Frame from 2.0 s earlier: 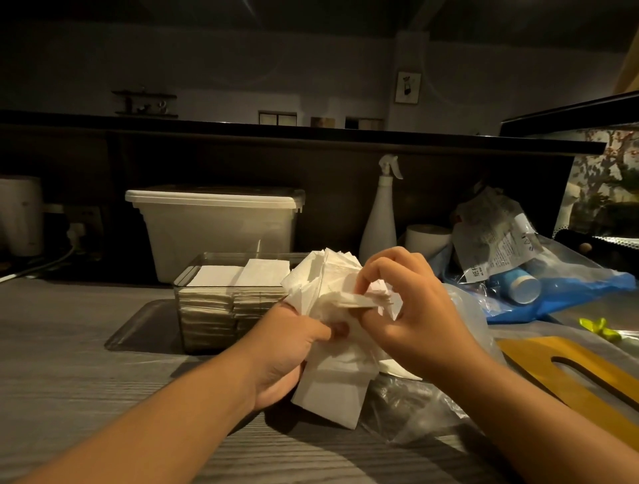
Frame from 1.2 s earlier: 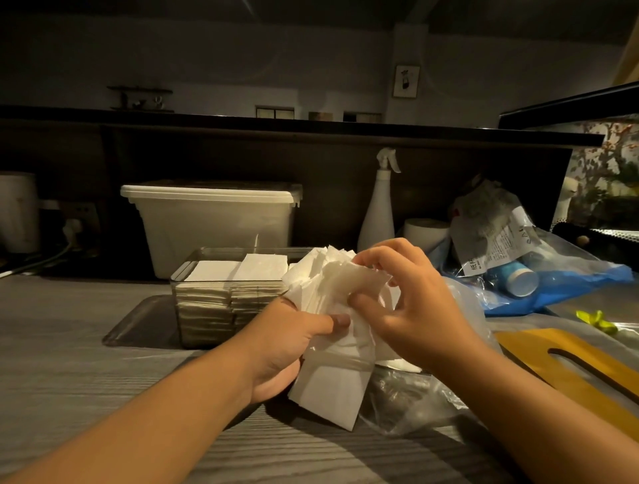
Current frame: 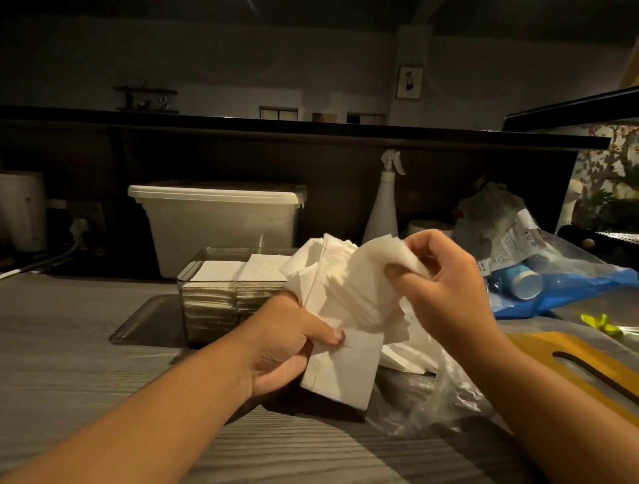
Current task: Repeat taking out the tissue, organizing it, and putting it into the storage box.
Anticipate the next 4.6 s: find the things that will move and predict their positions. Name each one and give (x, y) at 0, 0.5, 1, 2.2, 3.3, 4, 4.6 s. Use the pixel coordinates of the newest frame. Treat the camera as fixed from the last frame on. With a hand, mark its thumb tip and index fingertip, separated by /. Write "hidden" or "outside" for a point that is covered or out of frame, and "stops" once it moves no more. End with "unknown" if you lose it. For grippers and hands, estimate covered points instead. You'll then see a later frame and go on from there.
bunch of white folded tissues: (344, 309) (340, 305) (353, 315) (349, 280) (337, 305) stops
left hand: (346, 340)/(352, 297) (321, 326)/(338, 289) (348, 361)/(366, 297) (339, 314)/(336, 268) (319, 273)/(339, 260) (323, 278)/(320, 257) (319, 274)/(332, 255)
right hand: (384, 267)/(392, 255) (373, 291)/(370, 274) (360, 283)/(366, 275) (414, 255)/(416, 236) (343, 308)/(348, 274) (356, 312)/(360, 295) (344, 306)/(345, 267)

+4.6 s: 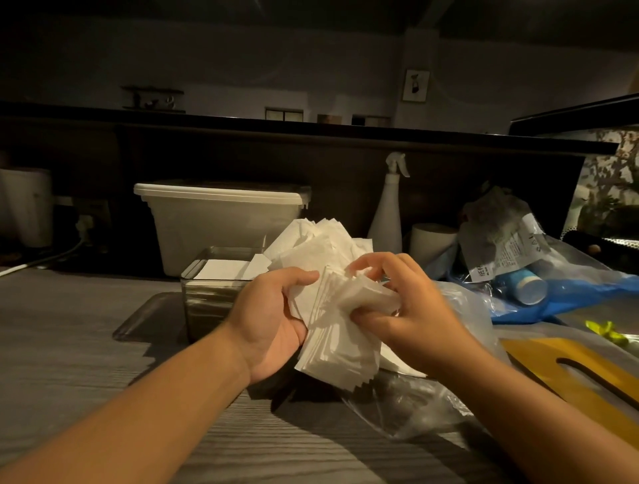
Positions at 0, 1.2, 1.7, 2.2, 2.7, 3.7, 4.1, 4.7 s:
bunch of white folded tissues: (334, 304) (348, 326) (346, 321) (356, 303) (371, 301) (353, 339) (355, 344) (359, 330)
left hand: (321, 275)/(335, 256) (339, 341)/(371, 303) (345, 341)/(357, 301) (332, 284)/(344, 271) (330, 284)/(333, 263) (326, 273)/(345, 271) (324, 270)/(346, 275) (323, 270)/(332, 260)
right hand: (346, 307)/(348, 268) (358, 309)/(356, 294) (344, 304)/(358, 262) (382, 284)/(384, 277) (409, 289)/(405, 282) (367, 326)/(332, 299) (367, 336)/(328, 310) (358, 311)/(347, 302)

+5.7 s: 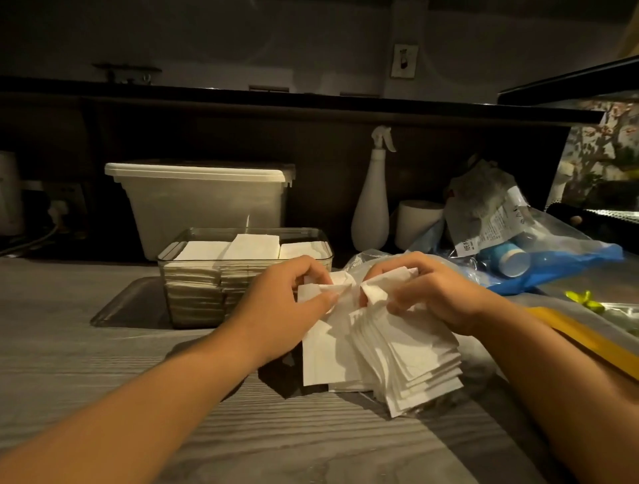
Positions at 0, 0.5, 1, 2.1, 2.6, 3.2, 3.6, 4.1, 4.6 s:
bunch of white folded tissues: (389, 334) (390, 319) (390, 323) (377, 333) (385, 331) (345, 292) stops
left hand: (338, 284)/(335, 282) (302, 239)/(303, 236) (301, 240)/(291, 222) (305, 238)/(301, 222) (294, 236)/(276, 209) (300, 237)/(291, 212) (285, 224)/(275, 205) (317, 241)/(310, 220) (323, 262)/(315, 220)
right hand: (396, 309)/(365, 303) (406, 298)/(370, 287) (403, 299)/(353, 283) (379, 313)/(333, 282) (392, 310)/(349, 289) (353, 279)/(350, 221) (355, 286)/(353, 224) (352, 276)/(352, 246) (360, 274)/(350, 262)

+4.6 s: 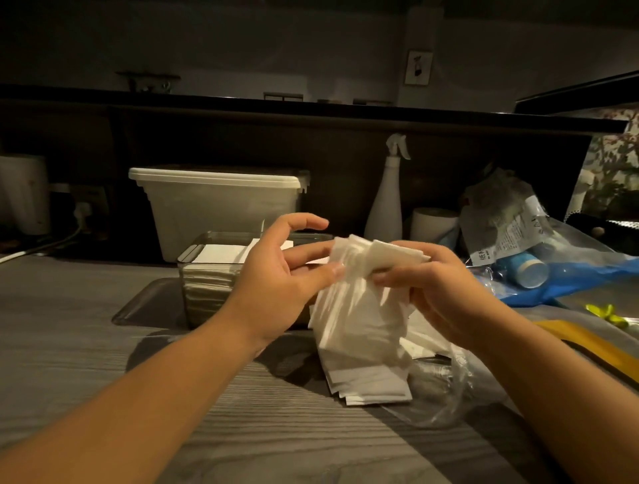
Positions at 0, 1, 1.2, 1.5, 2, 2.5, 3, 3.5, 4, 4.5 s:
bunch of white folded tissues: (361, 299) (392, 325) (396, 316) (401, 324) (387, 330) (392, 283) (361, 294) (350, 300) stops
left hand: (338, 269)/(331, 227) (346, 315)/(341, 314) (341, 293)/(336, 290) (344, 306)/(340, 281) (349, 305)/(354, 274) (327, 250)/(329, 228) (329, 257)/(332, 254) (318, 242)/(352, 257) (343, 295)/(363, 272) (335, 270)/(350, 272)
right hand: (374, 282)/(365, 269) (405, 295)/(385, 290) (407, 287)/(401, 287) (428, 302)/(398, 292) (422, 304)/(404, 298) (434, 274)/(413, 262) (372, 280)/(370, 259) (355, 277)/(351, 261) (358, 286)/(361, 245) (365, 286)/(348, 265)

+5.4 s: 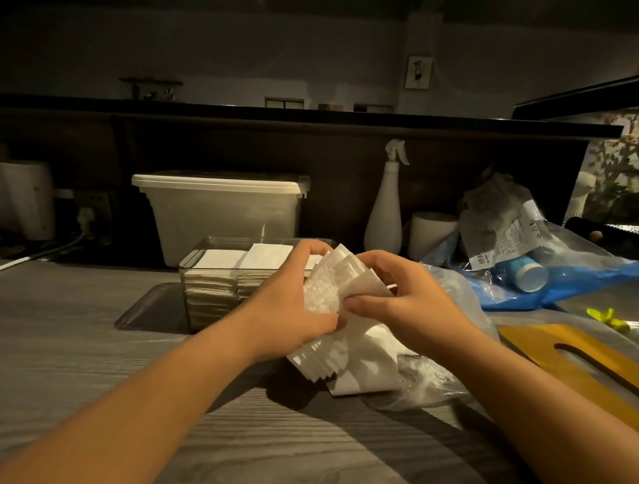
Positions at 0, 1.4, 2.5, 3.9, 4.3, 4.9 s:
bunch of white folded tissues: (329, 309) (264, 342) (270, 339) (297, 324) (337, 289) (314, 295)
left hand: (348, 320)/(341, 254) (253, 362)/(252, 277) (258, 353)/(260, 281) (282, 331)/(292, 281) (352, 297)/(367, 289) (334, 311)/(356, 306)
right hand: (342, 300)/(342, 267) (285, 370)/(269, 294) (281, 362)/(275, 297) (318, 295)/(327, 258) (345, 245)/(350, 227) (357, 356)/(345, 331)

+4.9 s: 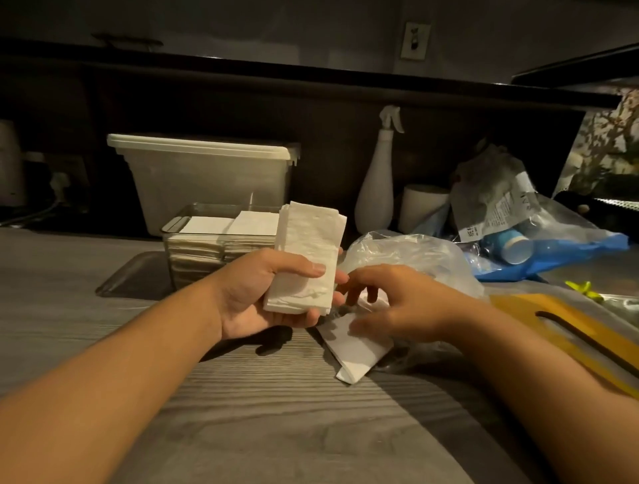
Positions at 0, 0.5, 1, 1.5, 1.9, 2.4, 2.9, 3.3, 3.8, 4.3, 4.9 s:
bunch of white folded tissues: (305, 259) (308, 260) (326, 274) (328, 276) (327, 266) (323, 266) (332, 269) (328, 267) (335, 275) (338, 276) (326, 272)
white folded tissue: (354, 346) (360, 345) (340, 273) (339, 273) (333, 266) (328, 266) (336, 269) (332, 266) hidden hidden hidden
white folded tissue: (388, 302) (388, 302) (388, 302) (388, 302) (388, 302) (383, 275) (387, 263) (397, 255) (346, 271) (346, 272) hidden
left hand: (325, 275)/(348, 271) (329, 268)/(337, 259) (330, 236)/(367, 255) (349, 286)/(359, 287) (354, 282)/(356, 267) (343, 295)/(352, 280) (350, 294)/(358, 273) (345, 265)/(360, 268) (332, 222)/(376, 265) (358, 298)/(366, 279) (309, 274)/(314, 259)
right hand: (346, 321)/(336, 297) (358, 322)/(357, 315) (353, 248)/(357, 244) (370, 243)/(369, 242) (387, 325)/(357, 286) (380, 270)/(392, 284) (394, 255)/(390, 254) (390, 229)/(384, 234) (354, 238)/(348, 234) (355, 238)/(355, 225) (345, 277)/(346, 250)

